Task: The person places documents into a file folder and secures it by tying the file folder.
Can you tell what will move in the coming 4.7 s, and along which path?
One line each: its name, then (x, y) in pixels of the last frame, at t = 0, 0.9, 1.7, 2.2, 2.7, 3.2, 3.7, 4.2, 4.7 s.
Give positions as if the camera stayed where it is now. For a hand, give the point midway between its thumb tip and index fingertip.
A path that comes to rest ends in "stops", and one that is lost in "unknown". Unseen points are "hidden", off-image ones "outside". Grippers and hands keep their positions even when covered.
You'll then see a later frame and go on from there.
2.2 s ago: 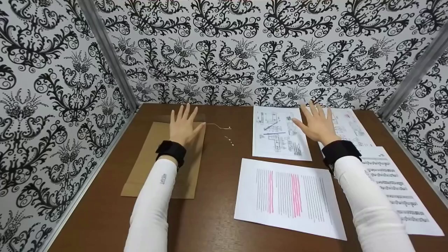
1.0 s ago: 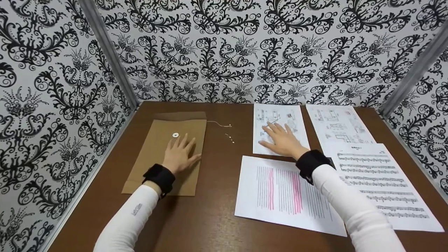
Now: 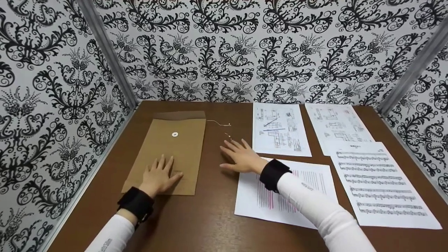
brown string-tie file envelope: (169, 151) (169, 151) (169, 152) (171, 155) (173, 157) (175, 160) (177, 162) (177, 164) (178, 166)
left hand: (178, 168) (168, 174) (167, 174) unknown
right hand: (222, 158) (197, 171) (192, 176) (191, 183) (190, 192) (187, 201) (187, 201) (198, 176) (205, 167)

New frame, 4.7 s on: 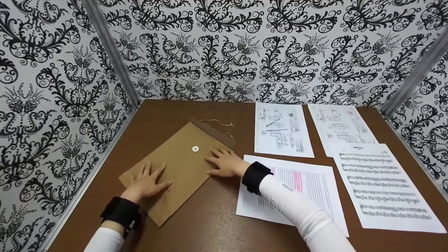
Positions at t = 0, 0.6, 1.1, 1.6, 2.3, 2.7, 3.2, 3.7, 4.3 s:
right hand: (207, 167) (206, 167) (207, 172) (207, 181) (204, 193) (202, 198) (202, 199) (211, 179) (227, 166)

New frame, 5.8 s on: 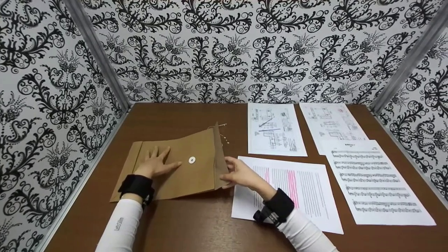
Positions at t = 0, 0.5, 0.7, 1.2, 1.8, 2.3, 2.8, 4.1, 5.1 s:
left hand: (175, 157) (178, 153) (184, 150) (202, 144) (207, 147) (209, 144) (206, 143) (207, 146) (198, 136)
right hand: (224, 170) (222, 164) (221, 163) (218, 163) (218, 163) (218, 163) (218, 163) (216, 162) (218, 165)

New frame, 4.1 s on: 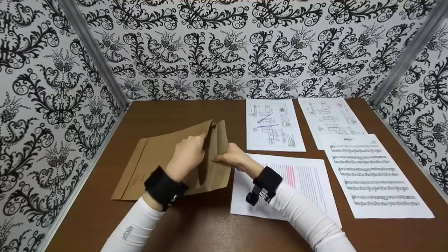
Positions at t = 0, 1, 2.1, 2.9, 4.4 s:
left hand: (205, 143) (196, 133) (201, 150) (207, 155) (212, 162)
right hand: (215, 159) (217, 162) (216, 163) (219, 157) (231, 155)

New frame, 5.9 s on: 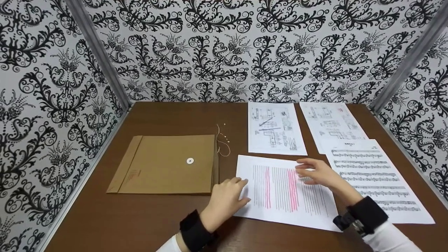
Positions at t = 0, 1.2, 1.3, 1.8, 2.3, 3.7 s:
left hand: (249, 193) (249, 208) stops
right hand: (298, 169) (327, 174) (328, 174) (329, 173) (328, 171) (317, 176)

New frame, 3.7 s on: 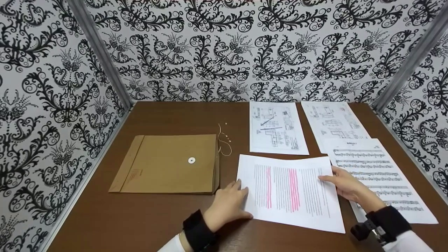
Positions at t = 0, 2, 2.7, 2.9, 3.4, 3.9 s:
text document with pink highlights: (288, 189) (296, 184) (291, 175) (287, 174) (280, 171) (272, 167)
left hand: (251, 206) (248, 185) (245, 171) (244, 170) (239, 165) (232, 161)
right hand: (319, 175) (332, 171) (326, 168) (322, 166) (315, 164) (308, 156)

